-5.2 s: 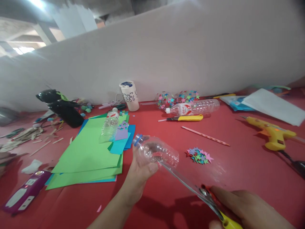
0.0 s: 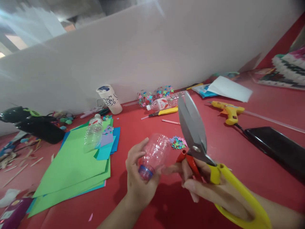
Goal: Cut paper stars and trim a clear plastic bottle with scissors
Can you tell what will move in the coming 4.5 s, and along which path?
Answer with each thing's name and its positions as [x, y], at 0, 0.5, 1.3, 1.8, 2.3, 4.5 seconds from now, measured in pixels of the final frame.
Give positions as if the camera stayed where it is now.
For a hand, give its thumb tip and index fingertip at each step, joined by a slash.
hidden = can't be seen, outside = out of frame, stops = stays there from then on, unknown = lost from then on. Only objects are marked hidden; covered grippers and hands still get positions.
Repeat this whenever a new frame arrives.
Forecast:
cut clear plastic bottle top with blue cap: [155, 156] [155, 157] [136, 147] [127, 144] [131, 145] [137, 148]
scissors with yellow and red handles: [203, 156] [202, 159] [189, 165] hidden hidden [181, 174]
left hand: [158, 164]/[147, 155] [160, 167]/[147, 156] [129, 147]/[131, 140] [115, 142]/[124, 136] [127, 152]/[126, 140] [136, 156]/[130, 137]
right hand: [177, 184]/[193, 185] [179, 188]/[193, 189] [187, 188]/[190, 185] unknown

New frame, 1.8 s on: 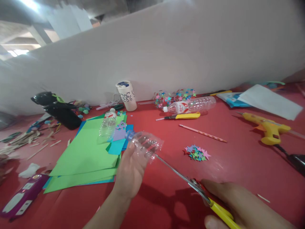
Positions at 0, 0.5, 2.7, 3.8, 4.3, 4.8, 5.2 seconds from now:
cut clear plastic bottle top with blue cap: [145, 144] [149, 146] [155, 150] [161, 156] stops
left hand: [134, 139]/[142, 134] [146, 152]/[143, 140] [155, 159]/[147, 137] [163, 167]/[153, 141] [162, 167]/[152, 141] [163, 169]/[153, 144] [164, 170]/[154, 143]

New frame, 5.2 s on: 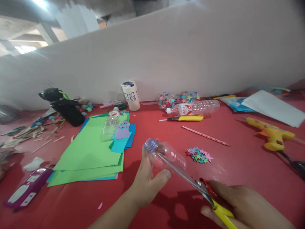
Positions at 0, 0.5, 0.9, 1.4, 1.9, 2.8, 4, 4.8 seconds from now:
cut clear plastic bottle top with blue cap: [165, 156] [149, 143] [153, 144] [155, 147] [153, 146] [153, 147] [153, 146] [156, 149]
left hand: [168, 169]/[158, 143] [149, 153]/[142, 130] [146, 142]/[148, 134] [148, 144]/[146, 135] [153, 152]/[148, 136] [154, 154]/[147, 134] [153, 155]/[149, 136] [158, 162]/[148, 134]
right hand: [193, 204]/[212, 210] [201, 202]/[204, 191] [204, 206]/[206, 195] [201, 202]/[204, 194] [199, 201]/[208, 198] [196, 204]/[213, 207] [197, 200]/[220, 208] [199, 207]/[213, 203]

